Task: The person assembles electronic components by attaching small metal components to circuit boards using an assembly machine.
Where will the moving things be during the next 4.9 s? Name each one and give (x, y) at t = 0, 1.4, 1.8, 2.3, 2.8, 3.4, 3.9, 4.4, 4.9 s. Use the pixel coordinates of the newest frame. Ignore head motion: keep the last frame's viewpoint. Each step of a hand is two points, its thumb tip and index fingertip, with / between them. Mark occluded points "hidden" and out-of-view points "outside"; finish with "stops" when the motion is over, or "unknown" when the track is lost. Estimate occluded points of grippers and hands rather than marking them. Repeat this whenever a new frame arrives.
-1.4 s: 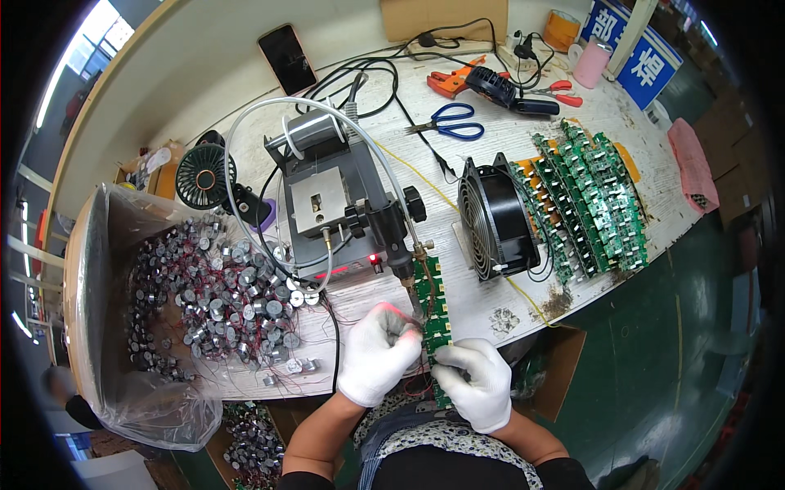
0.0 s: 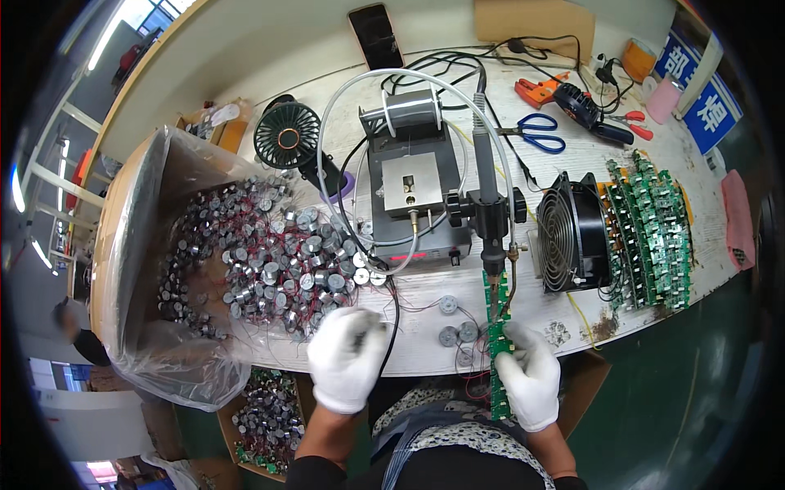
green circuit board strip: (498, 343) (482, 344) (477, 348) (489, 344) (484, 344) (500, 344) (492, 343) stops
small round metal motor with wires: hidden (388, 335) (422, 348) (438, 332) (409, 311) stops
left hand: (382, 326)/(376, 320) (437, 359)/(436, 336) (471, 389)/(479, 383) (443, 369)/(451, 363) (450, 359)/(458, 353) (456, 343)/(453, 335) (465, 342)/(458, 338) (466, 336)/(460, 331) (467, 327)/(462, 327)
right hand: (501, 358)/(506, 332) (478, 366)/(480, 351) (473, 372)/(475, 355) (484, 363)/(484, 355) (480, 362)/(482, 352) (496, 363)/(499, 342) (489, 365)/(493, 338) (487, 371)/(491, 348) (482, 372)/(488, 350)

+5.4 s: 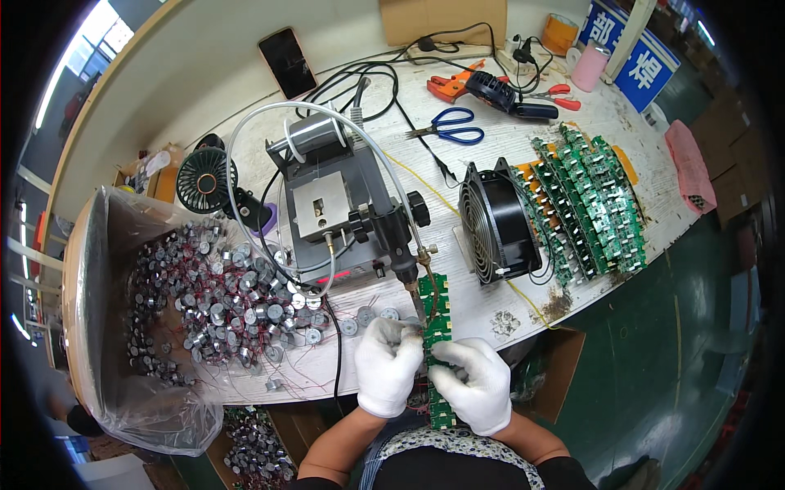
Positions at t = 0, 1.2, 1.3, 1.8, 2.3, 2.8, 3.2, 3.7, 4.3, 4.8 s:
left hand: (412, 331)/(409, 335) (416, 334)/(412, 331) (417, 334)/(413, 330) (416, 333)/(412, 329) (411, 332)/(408, 337) (416, 331)/(409, 340) (415, 332)/(407, 339) (415, 334)/(410, 337) (362, 334)/(351, 313) (404, 388)/(403, 370)

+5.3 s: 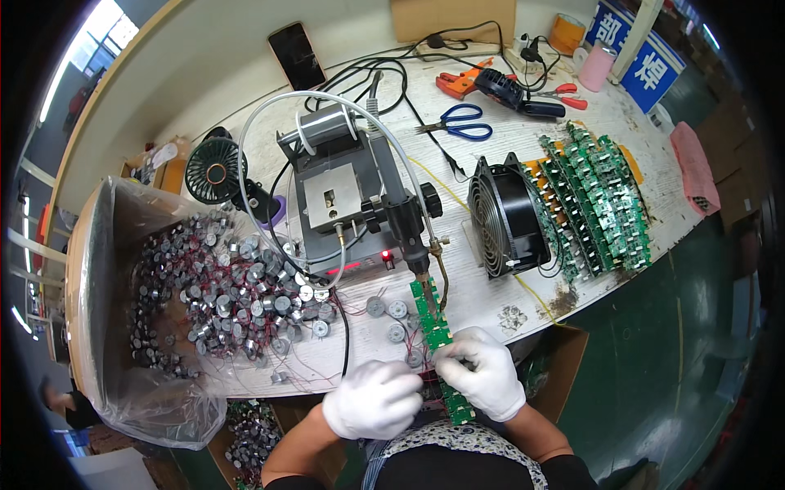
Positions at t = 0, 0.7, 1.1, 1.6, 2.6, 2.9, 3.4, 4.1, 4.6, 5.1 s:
left hand: (405, 408)/(413, 398) (372, 341)/(372, 329) (375, 359)/(348, 328) (394, 358)/(392, 344) (431, 365)/(435, 350) (426, 362)/(428, 351) (382, 345)/(374, 339) (416, 349)/(410, 342) (411, 338)/(407, 335) (418, 324)/(414, 327)

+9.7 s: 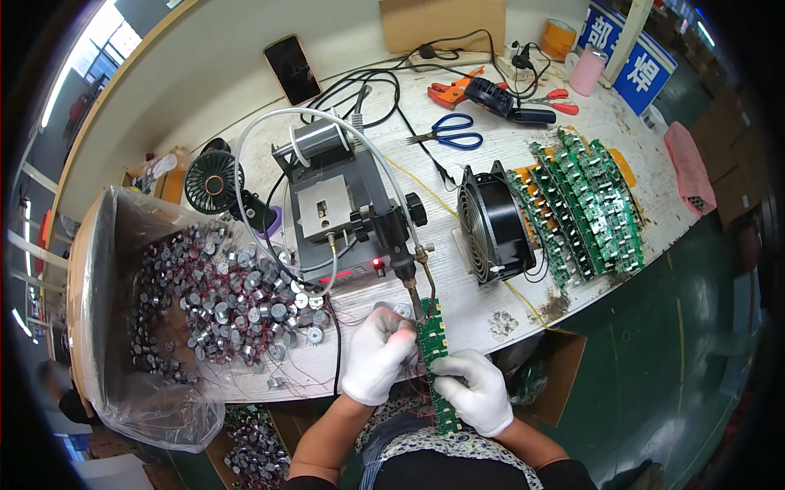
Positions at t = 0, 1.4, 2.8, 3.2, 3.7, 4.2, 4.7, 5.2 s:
green circuit board strip: (437, 361) (436, 357) hidden (451, 355) (435, 361) (433, 363) (436, 370) (439, 368)
small round metal motor with wires: (314, 334) (323, 321) (376, 346) (389, 331) hidden hidden hidden hidden
left hand: (409, 331)/(406, 331) (410, 398)/(399, 391) (425, 369)/(429, 359) (386, 356)/(385, 346) (395, 349)/(386, 347) (405, 350)/(399, 349) (405, 332)/(401, 334) (410, 331)/(408, 329)

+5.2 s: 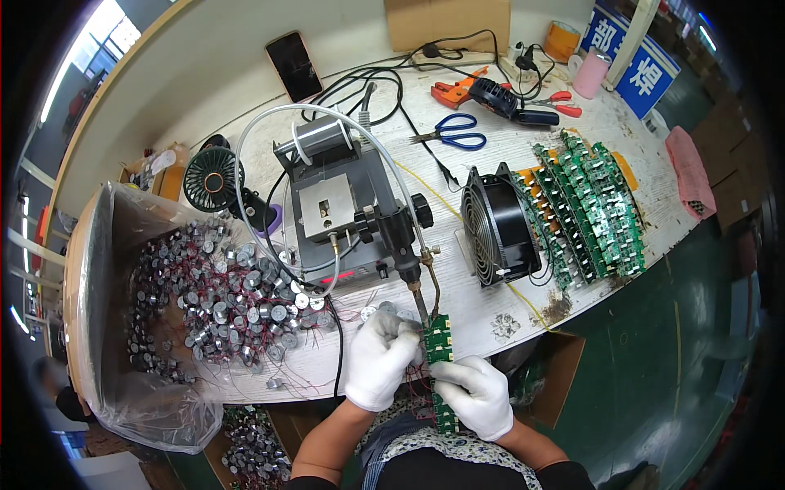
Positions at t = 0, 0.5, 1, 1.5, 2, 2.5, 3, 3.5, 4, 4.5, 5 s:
green circuit board strip: (440, 370) (443, 370) (442, 369) (442, 371) (443, 371) (443, 372) (443, 370) (439, 372) (413, 382) (400, 385) (391, 394)
left hand: (412, 332)/(410, 330) (416, 336)/(411, 330) (417, 334)/(412, 329) (412, 334)/(408, 330) (415, 334)/(411, 330) (417, 334)/(409, 335) (414, 331)/(407, 332) (404, 335)/(399, 333) (365, 359)/(362, 356) (349, 368)/(346, 361) (338, 375)/(351, 365)
right hand: (439, 385)/(436, 367) (440, 386)/(437, 370) (442, 383)/(438, 367) (442, 384)/(437, 368) (442, 384)/(438, 371) (443, 385)/(438, 370) (444, 382)/(439, 368) (442, 383)/(435, 370) (420, 394)/(404, 387) (411, 398)/(398, 389) (402, 405)/(395, 376)

